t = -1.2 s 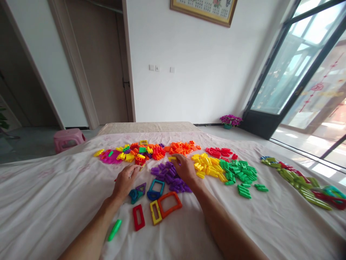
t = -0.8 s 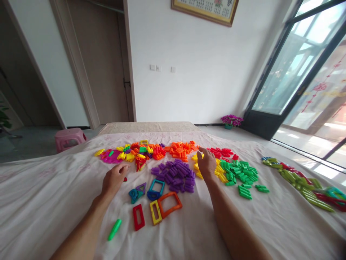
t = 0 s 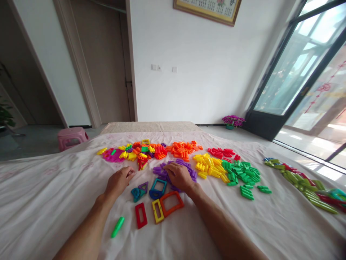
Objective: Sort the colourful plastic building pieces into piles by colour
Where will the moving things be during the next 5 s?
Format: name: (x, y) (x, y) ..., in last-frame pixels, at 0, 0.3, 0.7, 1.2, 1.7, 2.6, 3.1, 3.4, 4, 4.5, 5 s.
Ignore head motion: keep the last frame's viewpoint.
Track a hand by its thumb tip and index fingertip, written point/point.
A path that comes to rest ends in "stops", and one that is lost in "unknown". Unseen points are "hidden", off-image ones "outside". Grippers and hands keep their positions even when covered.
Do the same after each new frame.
orange square frame tile: (172, 204) (172, 204) (172, 204) (172, 204) (172, 204) (174, 209) (175, 210) (175, 210) (163, 215) (159, 218) (159, 218)
yellow rectangular frame tile: (158, 211) (158, 211) (158, 211) (158, 211) (158, 211) (161, 221) (162, 223) (162, 223) (146, 221) (141, 221) (141, 221)
red rectangular frame tile: (141, 215) (141, 215) (141, 215) (141, 215) (141, 215) (141, 215) (141, 215) (141, 215) (136, 220) (132, 221) (132, 221)
teal and blue square tile: (158, 188) (158, 188) (158, 188) (158, 188) (159, 188) (156, 199) (157, 198) (156, 198) (155, 201) (146, 195) (147, 199)
purple triangle tile: (144, 187) (144, 187) (145, 188) (146, 192) hidden hidden hidden hidden hidden hidden (138, 193)
teal curved tile: (137, 194) (137, 194) (138, 196) (137, 199) hidden hidden hidden hidden hidden (129, 201) (129, 201)
left hand: (135, 173)/(134, 175) (135, 171)/(134, 176) (149, 179)/(146, 182) (152, 183)/(151, 184) (156, 196)/(159, 188) (159, 203)/(163, 191) (157, 206)/(165, 201) (157, 206)/(165, 202) (154, 209)/(161, 207) (145, 207)/(153, 198) (136, 168)/(136, 165)
right hand: (168, 170)/(162, 169) (162, 176)/(157, 177) (162, 177)/(157, 178) (164, 176)/(158, 176) (165, 174)/(159, 175) (165, 175)/(160, 175) (165, 175)/(160, 175) (165, 175)/(160, 176) (165, 175)/(160, 176) (157, 181)/(150, 180) (158, 182)/(151, 178)

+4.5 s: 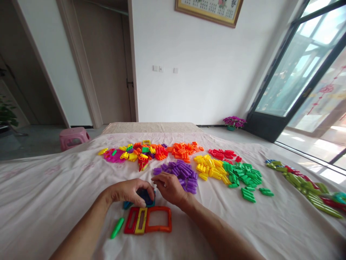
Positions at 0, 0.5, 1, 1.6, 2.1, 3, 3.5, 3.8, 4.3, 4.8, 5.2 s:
orange ribbed block: hidden hidden hidden hidden hidden (159, 170) (155, 169) (155, 167) (160, 173) (185, 146) hidden
thin yellow block: hidden hidden hidden hidden hidden (163, 166) (184, 154) hidden hidden hidden hidden
left hand: (145, 208)/(153, 199) (137, 168)/(137, 166) (144, 176)/(148, 167) (138, 163)/(143, 156) (143, 159)/(144, 154) (159, 168)/(162, 165) (156, 168)/(158, 166) (156, 168)/(154, 161) (162, 176)/(160, 162) (130, 161)/(130, 161) (131, 163)/(133, 164)
right hand: (157, 182)/(151, 181) (158, 183)/(152, 179) (157, 183)/(151, 180) (157, 183)/(151, 181) (156, 185)/(151, 182) (163, 171)/(160, 162) (187, 157)/(182, 152) (209, 159)/(205, 157) (163, 172)/(159, 171) (188, 146)/(186, 147) (186, 146)/(183, 142)

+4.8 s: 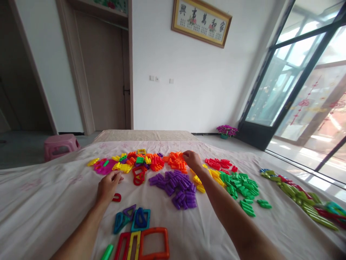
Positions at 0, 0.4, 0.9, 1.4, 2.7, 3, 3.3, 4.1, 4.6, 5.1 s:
red ribbed block: hidden hidden hidden hidden (156, 167) (153, 166) (138, 175) (192, 166) (219, 162) hidden
left hand: (122, 173)/(123, 173) (124, 175)/(125, 176) (124, 175)/(126, 176) (125, 175)/(125, 176) (125, 175)/(126, 175) (129, 172)/(129, 169) (136, 173)/(136, 171) (127, 171)/(126, 169) (128, 174)/(127, 173) (128, 175)/(128, 173)
right hand: (185, 156)/(183, 157) (182, 155)/(180, 152) (163, 162)/(165, 163) (182, 158)/(182, 160) (162, 162)/(161, 162) (156, 161)/(155, 165) (143, 167)/(144, 173) unknown

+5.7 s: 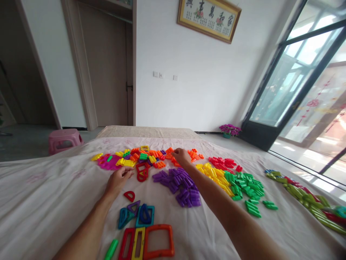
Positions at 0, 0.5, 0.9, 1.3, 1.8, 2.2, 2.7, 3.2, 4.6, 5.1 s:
small orange block: (159, 165) (159, 165) (159, 164) (175, 152) hidden hidden hidden hidden hidden hidden
small red block: hidden hidden hidden hidden hidden (160, 156) (177, 155) (226, 156) hidden hidden
small purple block: (163, 152) (163, 152) (163, 152) (163, 152) (163, 152) (163, 152) (163, 152) (163, 152) (163, 151) (170, 161)
right hand: (173, 154)/(174, 154) (174, 156)/(173, 156) (160, 168)/(163, 161) (179, 154)/(178, 151) (168, 158)/(165, 154) (162, 161)/(161, 154) (178, 156)/(174, 152) (226, 158)/(226, 152) (165, 157)/(162, 155) (175, 170)/(168, 164)

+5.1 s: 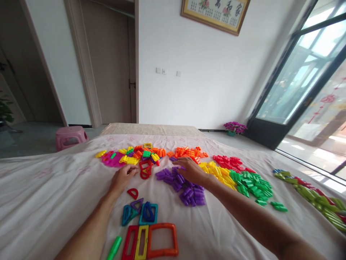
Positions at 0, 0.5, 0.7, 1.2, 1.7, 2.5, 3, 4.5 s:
short yellow block: (155, 157) (155, 157) (155, 157) (155, 157) (155, 157) (156, 158) (190, 154) hidden
left hand: (136, 170)/(138, 169) (137, 170)/(138, 168) (136, 170)/(138, 168) (136, 170)/(138, 169) (136, 170)/(138, 168) (136, 170)/(138, 168) (136, 170)/(138, 169) (129, 166)/(130, 157)
right hand: (179, 169)/(172, 162) (169, 157)/(164, 147) (165, 155)/(161, 148) (173, 150)/(172, 148) (165, 153)/(163, 150) (157, 160)/(157, 158) (188, 156)/(189, 157) (162, 206)/(154, 207)

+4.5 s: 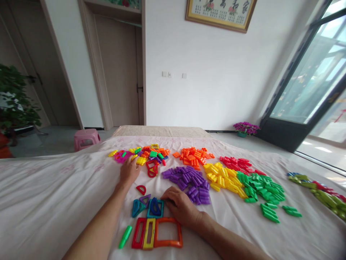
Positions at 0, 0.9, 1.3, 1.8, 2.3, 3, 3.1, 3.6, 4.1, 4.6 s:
yellow ribbed block: (135, 159) (166, 181) (181, 178) (235, 161) hidden hidden hidden hidden hidden hidden
yellow ribbed block: (142, 161) (142, 161) (142, 161) (151, 169) (150, 167) (194, 180) (200, 171) hidden hidden hidden
left hand: (138, 165)/(139, 157) (166, 183)/(164, 177) (165, 177)/(163, 175) (146, 173)/(152, 165) (151, 169)/(149, 162) (175, 186)/(174, 169) (166, 177)/(166, 166) (149, 173)/(150, 168) stops
right hand: (167, 203)/(160, 203) (172, 192)/(172, 176) (182, 180)/(179, 175) (236, 163)/(236, 161) (220, 167)/(213, 162) (185, 181)/(182, 173) (194, 173)/(191, 165) (237, 170)/(234, 167) (260, 186)/(255, 183) (249, 187)/(249, 182)

